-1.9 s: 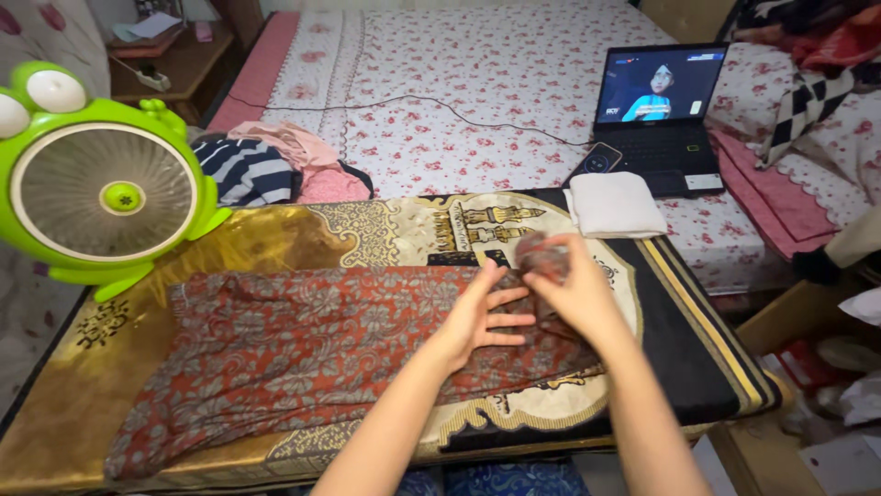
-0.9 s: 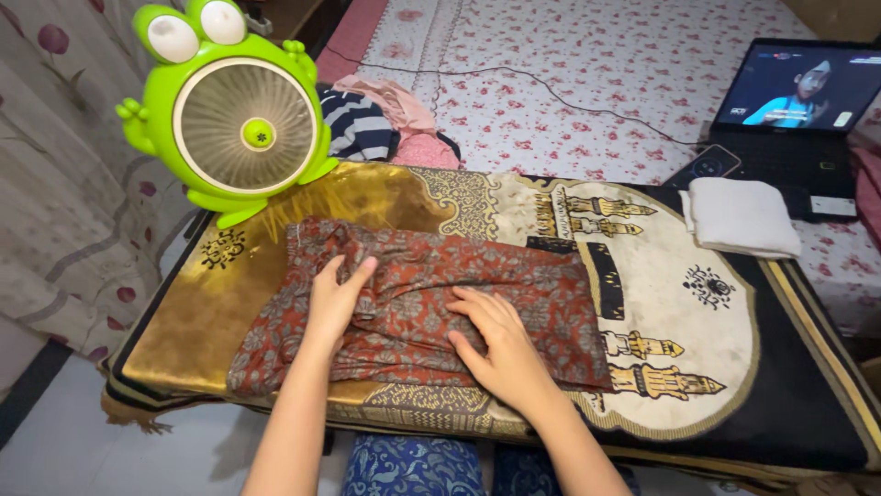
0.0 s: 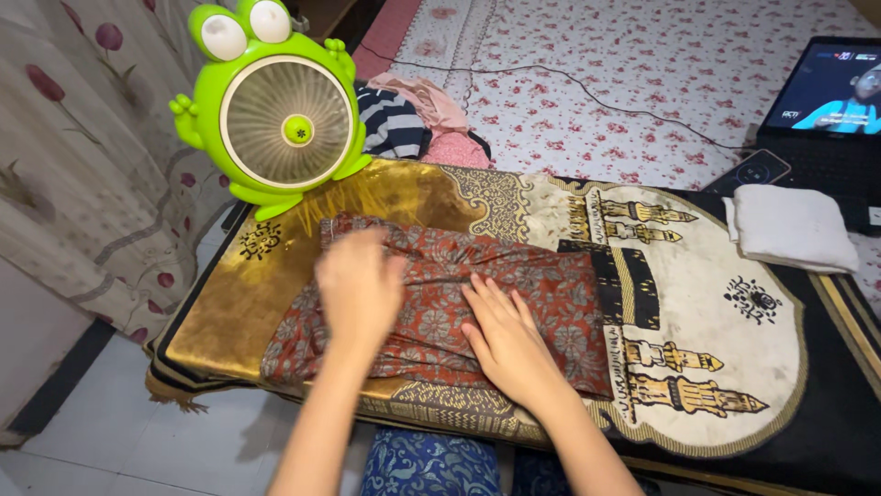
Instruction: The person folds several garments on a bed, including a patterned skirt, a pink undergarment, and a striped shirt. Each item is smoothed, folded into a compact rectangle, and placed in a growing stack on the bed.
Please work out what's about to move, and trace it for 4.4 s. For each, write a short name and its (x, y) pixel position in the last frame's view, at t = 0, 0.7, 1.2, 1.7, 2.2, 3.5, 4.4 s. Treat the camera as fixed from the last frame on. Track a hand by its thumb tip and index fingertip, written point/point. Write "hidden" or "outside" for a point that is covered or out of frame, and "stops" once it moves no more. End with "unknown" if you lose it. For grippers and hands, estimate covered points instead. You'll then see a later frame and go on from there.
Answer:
red and gray patterned skirt: (438, 303) (442, 309) (466, 309) (552, 329) (577, 329) (546, 323) (493, 326)
left hand: (401, 264)/(382, 236) (446, 294)/(416, 252) (536, 345)/(516, 278) (533, 273)/(508, 267) (458, 243)/(443, 229) (558, 316)/(552, 295) (451, 302)/(434, 297)
right hand: (466, 327)/(467, 288) (557, 307)/(600, 298) (597, 302)/(602, 287) (674, 301)/(730, 277) (452, 353)/(461, 301) (645, 310)/(660, 276) (485, 343)/(479, 301)

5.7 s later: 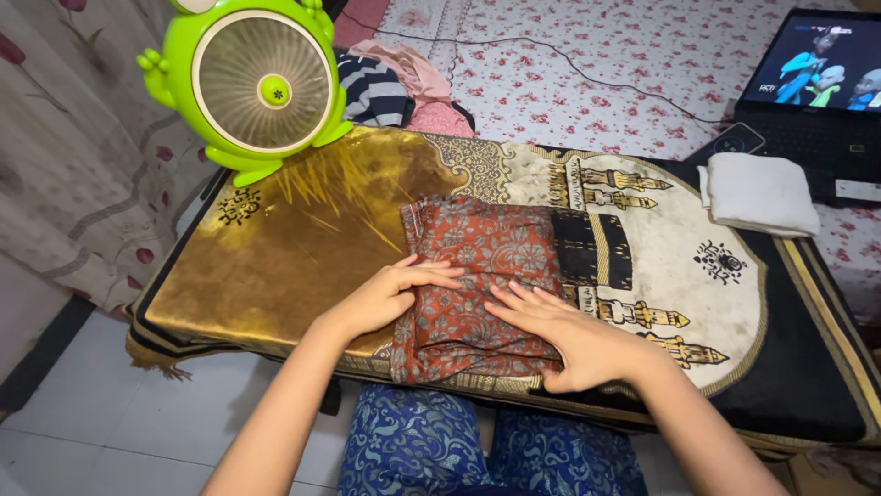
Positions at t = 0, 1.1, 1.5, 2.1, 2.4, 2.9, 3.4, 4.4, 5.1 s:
red and gray patterned skirt: (479, 287) (480, 247) (482, 235) (478, 227) (475, 227) (481, 238) (477, 242) (524, 220) (517, 216)
left hand: (404, 303)/(458, 287) (432, 322)/(437, 253) (424, 240)/(431, 234) (429, 200)/(414, 229) (428, 199)/(407, 193) (474, 219)/(469, 197) (430, 213)/(394, 220) (477, 155)/(456, 157) (502, 199)/(495, 176)
right hand: (550, 380)/(489, 303) (518, 215)/(498, 211) (525, 189)/(511, 192) (517, 205)/(529, 180) (522, 209)/(533, 187) (493, 224)/(495, 195) (484, 234)/(503, 214) (544, 191)/(541, 184) (545, 197)/(547, 184)

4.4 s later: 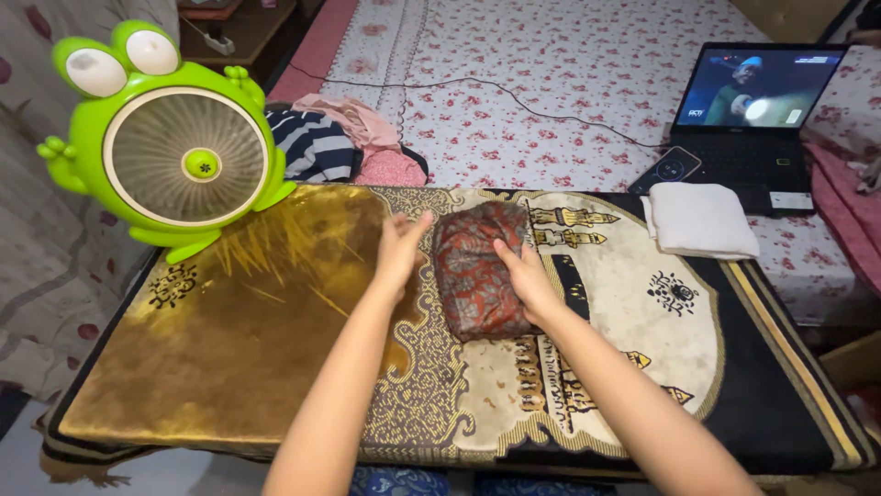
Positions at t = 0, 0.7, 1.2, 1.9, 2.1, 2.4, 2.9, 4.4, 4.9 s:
red and gray patterned skirt: (482, 270) (473, 267) (479, 275) (491, 264) (526, 248) (609, 233) (666, 287) (711, 311) (546, 214)
left hand: (427, 213)/(409, 213) (455, 254)/(448, 230) (466, 268)/(425, 234) (461, 268)/(451, 207) (492, 253)/(493, 202) (567, 233)/(570, 192) (641, 279)/(596, 226) (712, 290)/(710, 282) (525, 192)/(538, 195)
right hand: (497, 241)/(494, 233) (498, 246)/(500, 232) (509, 246)/(530, 221) (501, 251)/(490, 243) (535, 232)/(519, 226) (641, 222)/(598, 227) (679, 274)/(674, 251) (716, 296)/(707, 284) (560, 211)/(546, 208)

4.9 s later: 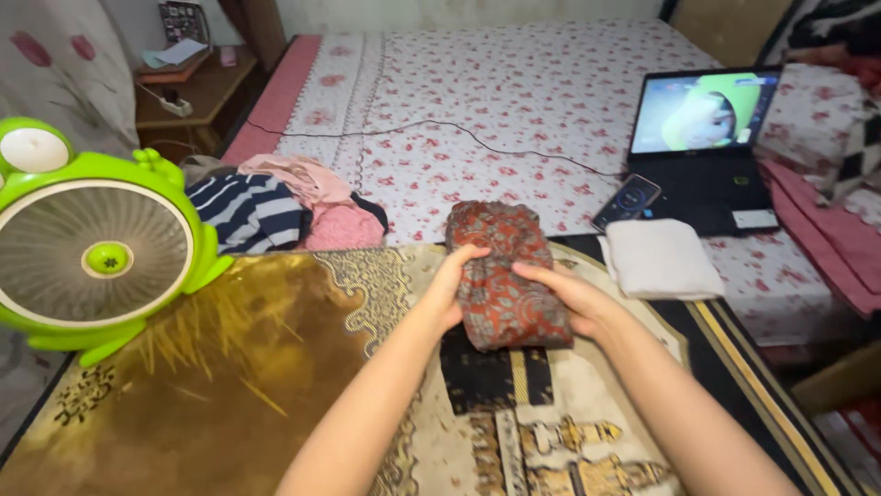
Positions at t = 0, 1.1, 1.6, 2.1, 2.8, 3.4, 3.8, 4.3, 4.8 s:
red and gray patterned skirt: (504, 276) (436, 207) (430, 189) (445, 226) (446, 220) (446, 213) stops
folded white cloth: (661, 259) (661, 259) (661, 259) (661, 259) (661, 259) (661, 259) (661, 259) (653, 263) (565, 229)
left hand: (484, 250)/(499, 250) (421, 206)/(396, 189) (413, 197)/(413, 170) (427, 231)/(411, 225) (435, 187)/(420, 177) (431, 196)/(430, 201) (498, 208)/(497, 194) (630, 256)/(623, 252) (553, 231)/(557, 221)
right hand: (520, 270)/(508, 264) (440, 203)/(453, 178) (431, 188)/(449, 159) (449, 224)/(475, 212) (460, 230)/(483, 201) (459, 175)/(455, 184) (628, 220)/(629, 220) (667, 255)/(692, 272) (584, 222)/(577, 224)

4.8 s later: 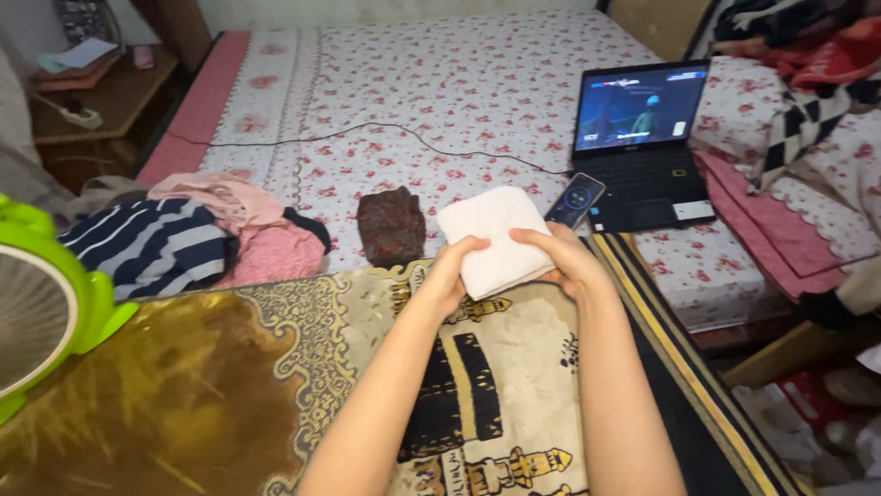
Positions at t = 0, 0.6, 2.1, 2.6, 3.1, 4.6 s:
folded white cloth: (497, 240) (438, 203) (447, 216) stops
light pink underwear: (223, 197) (223, 197) (223, 197) (223, 197) (221, 194) (355, 341)
left hand: (483, 243)/(490, 230) (369, 202)/(394, 203) (352, 223)/(359, 221) (237, 241)/(227, 237) (247, 252)/(265, 240) (286, 366)/(281, 352)
right hand: (514, 233)/(510, 232) (445, 207)/(447, 197) (425, 219)/(433, 200) (251, 219)/(239, 211) (252, 206)/(245, 206) (416, 340)/(422, 333)

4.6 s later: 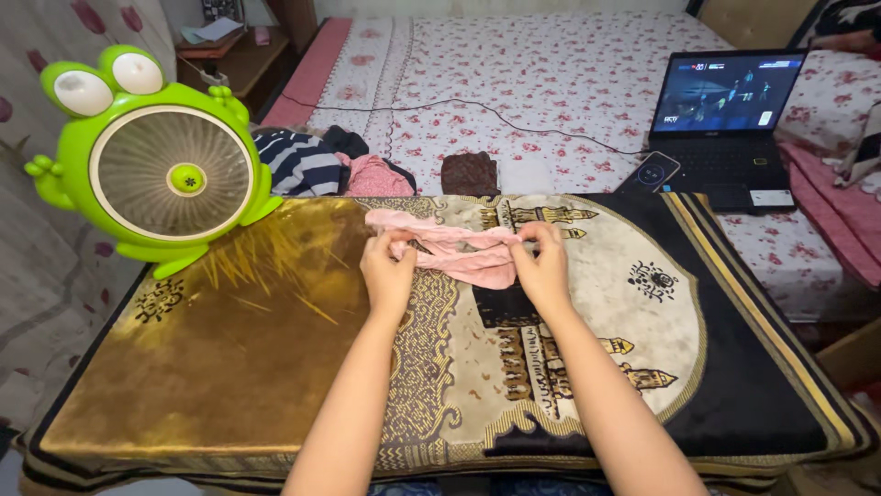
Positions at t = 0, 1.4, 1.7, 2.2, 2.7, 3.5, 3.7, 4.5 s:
light pink underwear: (454, 251) (444, 258) (466, 262) (480, 257) (479, 237) (478, 215) (473, 205) (484, 291)
left hand: (410, 250)/(407, 239) (408, 247)/(433, 234) (412, 252)/(428, 254) (381, 250)/(384, 256) (367, 214)/(375, 206) (341, 173)/(340, 171) (318, 157)/(317, 151) (373, 238)/(371, 234)
right hand: (516, 241)/(522, 236) (472, 256)/(474, 242) (503, 237)/(498, 233) (594, 205)/(584, 201) (597, 187)/(603, 178) (645, 169)/(639, 157) (656, 159)/(651, 144) (584, 230)/(579, 232)

